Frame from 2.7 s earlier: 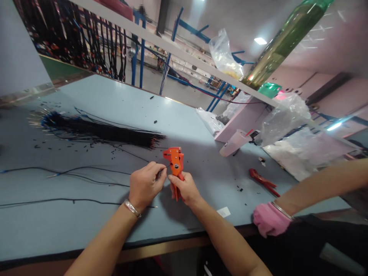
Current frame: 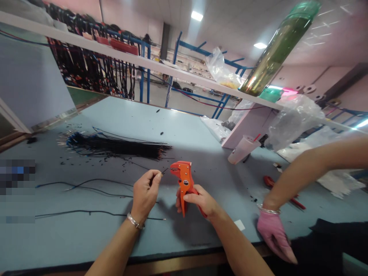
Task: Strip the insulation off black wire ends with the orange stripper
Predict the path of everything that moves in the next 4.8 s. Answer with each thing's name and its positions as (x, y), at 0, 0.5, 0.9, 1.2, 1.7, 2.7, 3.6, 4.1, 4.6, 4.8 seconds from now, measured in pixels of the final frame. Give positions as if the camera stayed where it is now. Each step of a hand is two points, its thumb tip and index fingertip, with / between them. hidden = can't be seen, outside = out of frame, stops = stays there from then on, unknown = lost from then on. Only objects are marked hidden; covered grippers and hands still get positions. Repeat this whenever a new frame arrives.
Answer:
orange wire stripper: (186, 183) (186, 184) (186, 184) (186, 183) (185, 183) (187, 179) (186, 181) (187, 176) (188, 171) (191, 173)

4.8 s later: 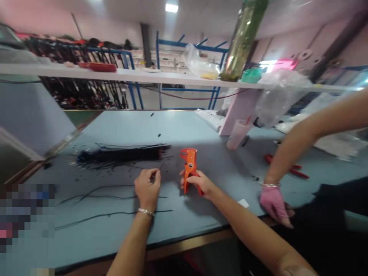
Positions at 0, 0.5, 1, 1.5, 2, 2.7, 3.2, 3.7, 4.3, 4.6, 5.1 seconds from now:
orange wire stripper: (190, 167) (184, 175) (185, 175) (183, 177) (184, 176) (189, 170) (187, 172) (185, 174) stops
left hand: (157, 170)/(158, 171) (159, 173)/(160, 175) (160, 175)/(161, 176) (161, 174)/(163, 176) (164, 176)/(166, 177) (165, 176)/(167, 177) (163, 175)/(164, 176) stops
right hand: (186, 180)/(181, 174) (184, 189)/(180, 187) (184, 191)/(180, 188) (185, 192)/(179, 189) (185, 190)/(182, 187) (187, 183)/(185, 180) (186, 185)/(182, 183) (185, 188)/(181, 184) stops

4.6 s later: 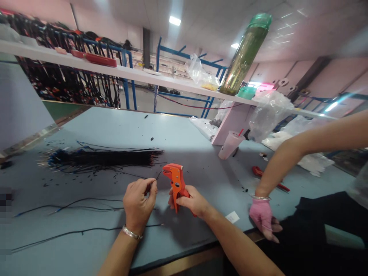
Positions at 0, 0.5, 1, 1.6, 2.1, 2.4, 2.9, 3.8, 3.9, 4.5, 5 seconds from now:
orange wire stripper: (178, 185) (177, 184) (172, 188) (173, 189) (177, 187) (181, 186) (181, 185) (185, 180) (186, 180) (180, 182) (179, 182)
left hand: (154, 182)/(155, 183) (155, 183)/(156, 183) (155, 183)/(156, 184) (156, 182)/(158, 185) (156, 181)/(157, 184) (154, 182)/(155, 183) (160, 184)/(161, 186) (160, 184)/(161, 186) (161, 184)/(161, 186) (161, 184)/(162, 187) (165, 186)/(166, 189)
right hand: (176, 202)/(172, 196) (177, 200)/(171, 194) (175, 205)/(169, 200) (176, 206)/(173, 203) (179, 205)/(173, 202) (182, 208)/(171, 201) (180, 202)/(174, 199) (178, 194)/(181, 197) (178, 193)/(181, 196) (175, 196)/(173, 195) (174, 196)/(174, 194)

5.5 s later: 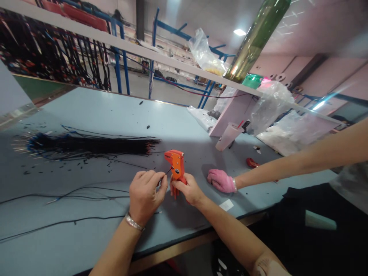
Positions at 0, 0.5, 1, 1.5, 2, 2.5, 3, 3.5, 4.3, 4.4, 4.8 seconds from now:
orange wire stripper: (178, 172) (177, 171) (178, 167) (187, 163) (183, 167) (179, 171) (187, 164) (178, 172) (182, 173) (181, 174) (177, 177)
single black wire: (108, 189) (107, 190) (105, 189) (103, 188) (102, 190) (105, 190) (104, 189) (103, 190) (96, 189) stops
left hand: (164, 176)/(165, 179) (164, 176)/(165, 180) (160, 174)/(162, 178) (158, 172)/(159, 175) (157, 173)/(158, 175) (163, 174)/(164, 177) (158, 172)/(158, 174) (159, 173)/(159, 175) (151, 170)/(153, 173) (151, 170)/(154, 173) (154, 171)/(156, 174)
right hand: (173, 183)/(173, 183) (170, 179)/(175, 187) (172, 178)/(174, 182) (184, 174)/(179, 174) (181, 180)/(175, 179) (176, 185)/(172, 182) (184, 177)/(180, 175) (177, 187)/(173, 183) (184, 189)/(175, 188) (184, 190)/(175, 189) (180, 192)/(176, 194)

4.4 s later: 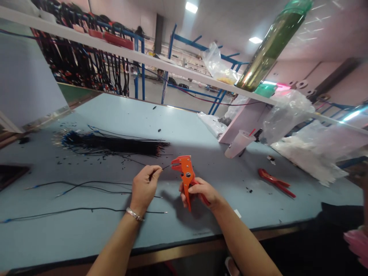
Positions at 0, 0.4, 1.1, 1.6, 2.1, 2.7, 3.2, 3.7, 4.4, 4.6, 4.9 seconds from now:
orange wire stripper: (188, 177) (184, 180) (184, 178) (185, 178) (186, 179) (185, 179) (184, 179) (186, 174) (184, 177) (183, 179) (181, 182)
right hand: (189, 193)/(181, 191) (185, 194)/(182, 196) (186, 189)/(182, 190) (188, 195)/(181, 193) (188, 195)/(184, 196) (184, 194)/(183, 195) (181, 192)/(184, 194) (185, 187)/(185, 189) (184, 193)/(178, 190) (184, 195)/(178, 192) (183, 199)/(177, 198)

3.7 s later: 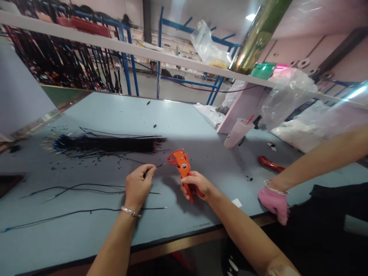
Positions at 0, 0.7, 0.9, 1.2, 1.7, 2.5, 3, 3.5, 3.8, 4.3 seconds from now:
orange wire stripper: (184, 169) (182, 172) (181, 174) (179, 177) (181, 175) (181, 176) (182, 173) (182, 171) (183, 168) (186, 168)
right hand: (183, 181)/(183, 183) (182, 187)/(177, 185) (182, 189)/(177, 187) (182, 194)/(176, 193) (184, 191)/(179, 191) (179, 190)/(182, 192) (178, 186)/(184, 190) (181, 183)/(184, 186) (184, 179)/(184, 184) (187, 181)/(180, 182)

